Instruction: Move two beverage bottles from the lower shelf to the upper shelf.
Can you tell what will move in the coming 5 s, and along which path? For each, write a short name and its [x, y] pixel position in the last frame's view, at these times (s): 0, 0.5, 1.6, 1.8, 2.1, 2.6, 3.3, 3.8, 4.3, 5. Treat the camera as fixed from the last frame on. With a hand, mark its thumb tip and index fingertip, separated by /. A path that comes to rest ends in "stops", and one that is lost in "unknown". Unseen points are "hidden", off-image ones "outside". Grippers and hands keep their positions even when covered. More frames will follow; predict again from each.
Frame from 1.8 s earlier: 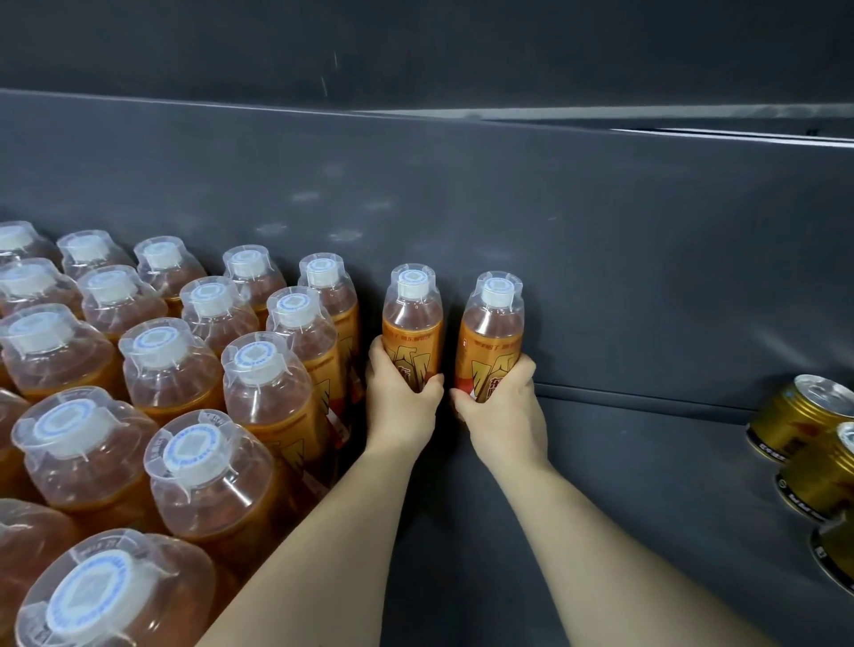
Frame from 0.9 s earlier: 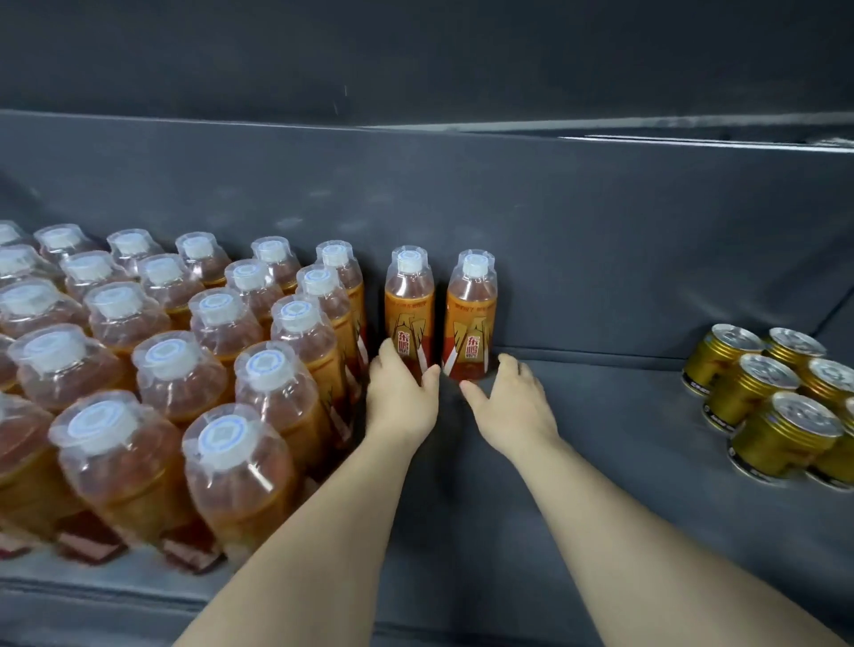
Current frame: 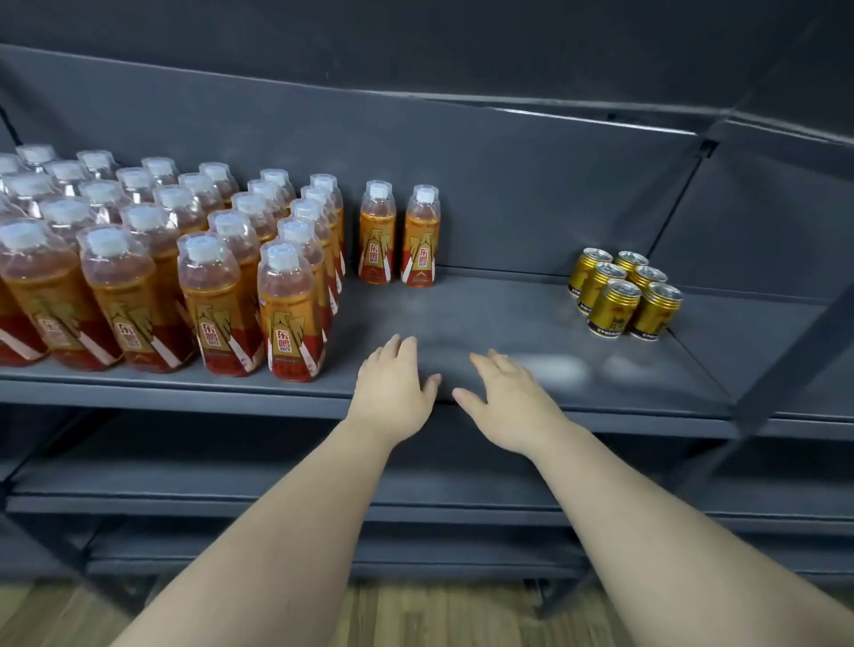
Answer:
orange drink bottle with clear cap: hidden hidden [449, 412] [449, 412] [449, 412] [442, 392] [445, 398] [450, 431] [434, 449] [438, 452]
orange drink bottle with clear cap: hidden [541, 436] [541, 436] [541, 436] [538, 426] [536, 425] [536, 425] [536, 427] [502, 445] [484, 450]
left hand: [436, 374]/[411, 341] [513, 459]/[481, 411] [494, 475]/[477, 442] [477, 451]/[458, 426] [470, 423]/[454, 408] [455, 390]/[423, 375] [453, 392]/[422, 378] [459, 422]/[434, 404] [445, 437]/[419, 418] [447, 441]/[419, 415]
right hand: [457, 385]/[474, 348] [556, 465]/[566, 420] [532, 478]/[549, 455] [524, 459]/[551, 448] [515, 429]/[555, 416] [518, 420]/[546, 416] [518, 421]/[545, 417] [518, 422]/[550, 416] [480, 437]/[516, 430] [461, 448]/[500, 434]

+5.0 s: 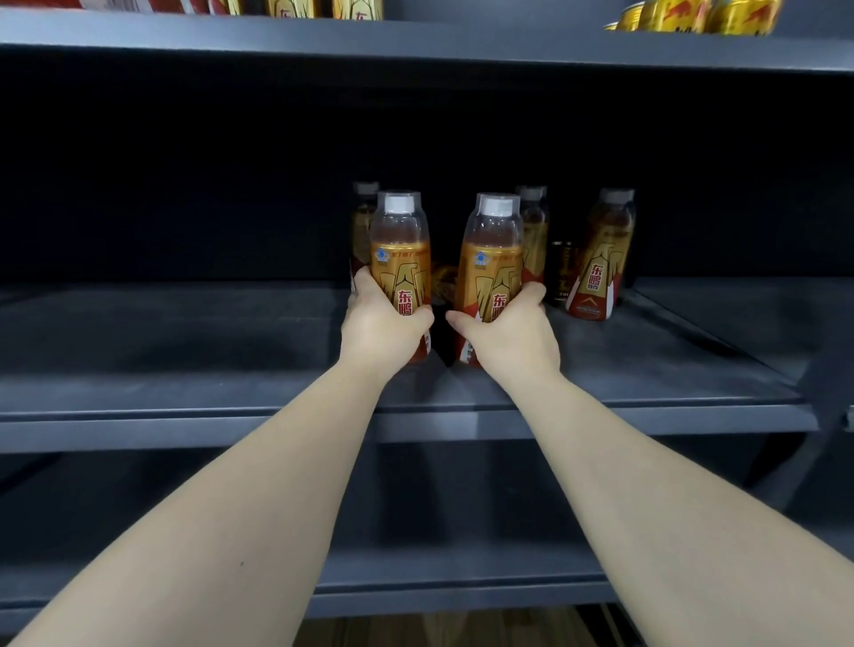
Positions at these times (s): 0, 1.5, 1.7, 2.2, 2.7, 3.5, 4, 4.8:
orange drink bottle with clear cap: [400, 275] [350, 67] outside hidden outside outside outside outside
orange drink bottle with clear cap: [488, 277] [522, 164] [566, 35] outside outside outside outside outside
left hand: [425, 303]/[376, 270] [436, 250]/[333, 198] [423, 167]/[287, 99] outside outside outside [311, 10]/outside [304, 6]/outside
right hand: [452, 310]/[517, 292] [450, 303]/[530, 268] [462, 239]/[560, 208] outside outside outside [318, 13]/[378, 10] [319, 19]/[375, 12]

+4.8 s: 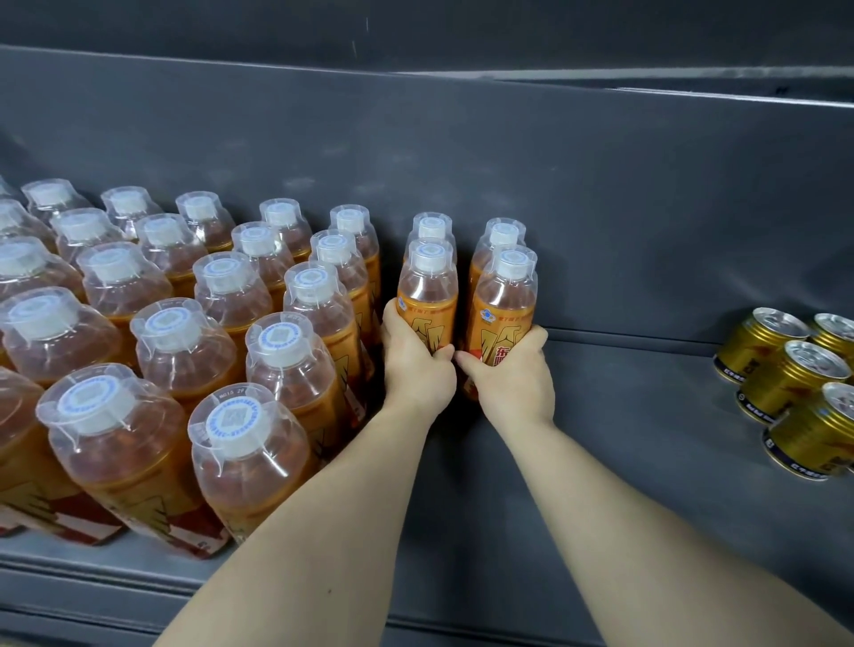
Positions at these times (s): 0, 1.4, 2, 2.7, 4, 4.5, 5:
left hand: [448, 345]/[399, 294] [447, 353]/[388, 301] [479, 419]/[430, 370] outside outside outside/[525, 645] [534, 594]/[511, 537]
right hand: [459, 347]/[515, 339] [457, 356]/[512, 341] [530, 441]/[580, 390] outside outside outside [575, 586]/[596, 547]

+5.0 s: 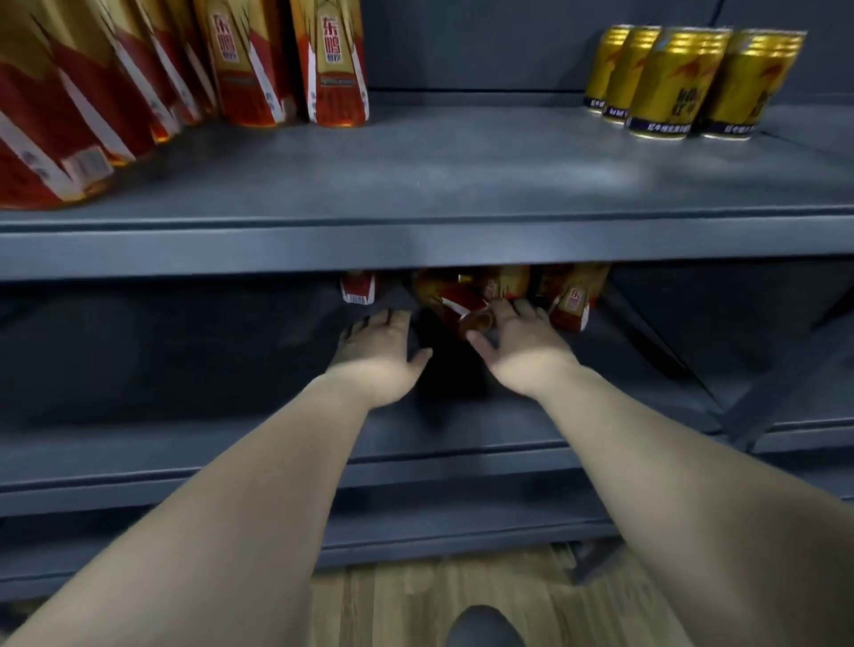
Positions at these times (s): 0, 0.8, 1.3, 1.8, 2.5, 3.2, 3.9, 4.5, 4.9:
orange drink bottle with clear cap: [358, 287] [358, 287] [366, 262] [363, 249] [375, 286] [371, 315] [370, 311] [371, 306] [358, 337]
orange drink bottle with clear cap: [456, 302] [429, 317] [441, 303] [448, 298] [437, 302] [442, 323] [440, 322] [443, 311] [424, 339]
left hand: [427, 346]/[403, 309] [391, 324]/[368, 300] [375, 277]/[347, 278] [383, 264]/[324, 243] [380, 287]/[360, 269] [378, 308]/[362, 279] [394, 306]/[356, 285] [397, 309]/[358, 286] [394, 369]/[355, 329]
right hand: [470, 331]/[492, 304] [436, 320]/[445, 290] [440, 321]/[446, 276] [441, 327]/[445, 276] [422, 302]/[449, 265] [430, 304]/[454, 279] [418, 308]/[453, 287] [421, 308]/[457, 285] [406, 369]/[444, 336]

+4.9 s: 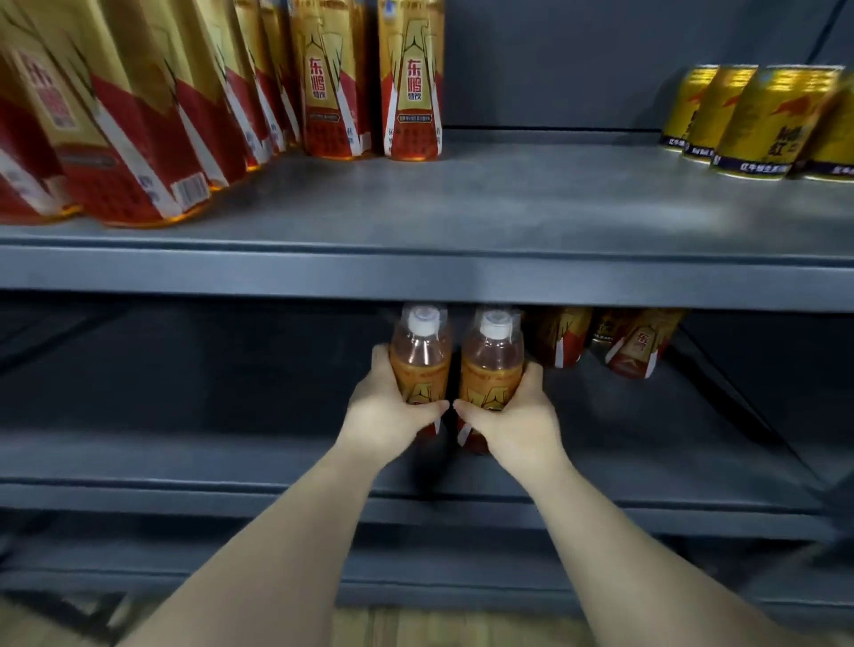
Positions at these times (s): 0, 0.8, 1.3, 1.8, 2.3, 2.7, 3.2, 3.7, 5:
orange drink bottle with clear cap: [420, 368] [299, 407] [210, 113] outside [296, 9] [310, 39] [314, 48] [313, 50] [311, 58]
orange drink bottle with clear cap: [490, 376] [540, 445] [574, 259] [543, 85] [473, 94] [440, 114] [425, 117] [428, 123] [393, 110]
left hand: [447, 403]/[411, 358] [370, 487]/[275, 355] [340, 223]/[186, 74] outside [336, 45]/outside [347, 68]/[285, 20] [349, 77]/[286, 29] [344, 90]/[279, 35] [447, 103]/[351, 60]
right hand: [460, 404]/[501, 373] [475, 511]/[591, 400] [528, 238]/[676, 144] outside [403, 33]/outside [374, 66]/[445, 44] [366, 77]/[434, 44] [369, 87]/[441, 60] [587, 90]/[606, 92]

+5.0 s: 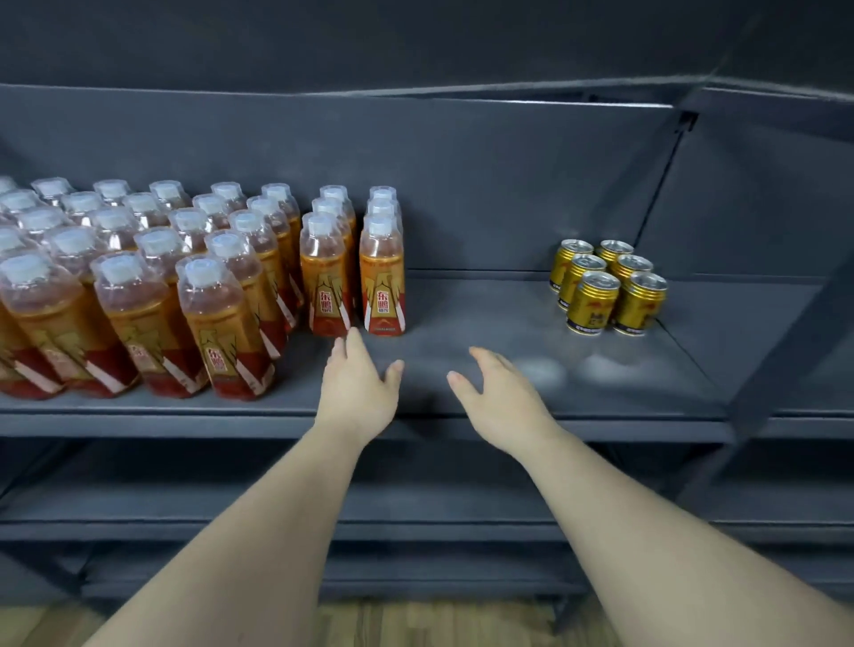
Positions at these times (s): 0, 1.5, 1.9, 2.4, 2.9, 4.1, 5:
orange drink bottle with clear cap: hidden hidden hidden [496, 390] [496, 385] [498, 386] [454, 443]
orange drink bottle with clear cap: hidden hidden hidden [549, 398] [550, 391] [550, 389] [509, 450]
left hand: [397, 358]/[352, 323] [474, 490]/[455, 448] [494, 465]/[478, 422] [492, 415]/[470, 402] [505, 403]/[483, 387] [515, 406]/[483, 386] [476, 468]/[439, 437]
right hand: [452, 368]/[472, 341] [501, 486]/[517, 454] [518, 464]/[534, 439] [535, 419]/[563, 409] [532, 405]/[574, 391] [530, 400]/[557, 394] [486, 468]/[516, 451]

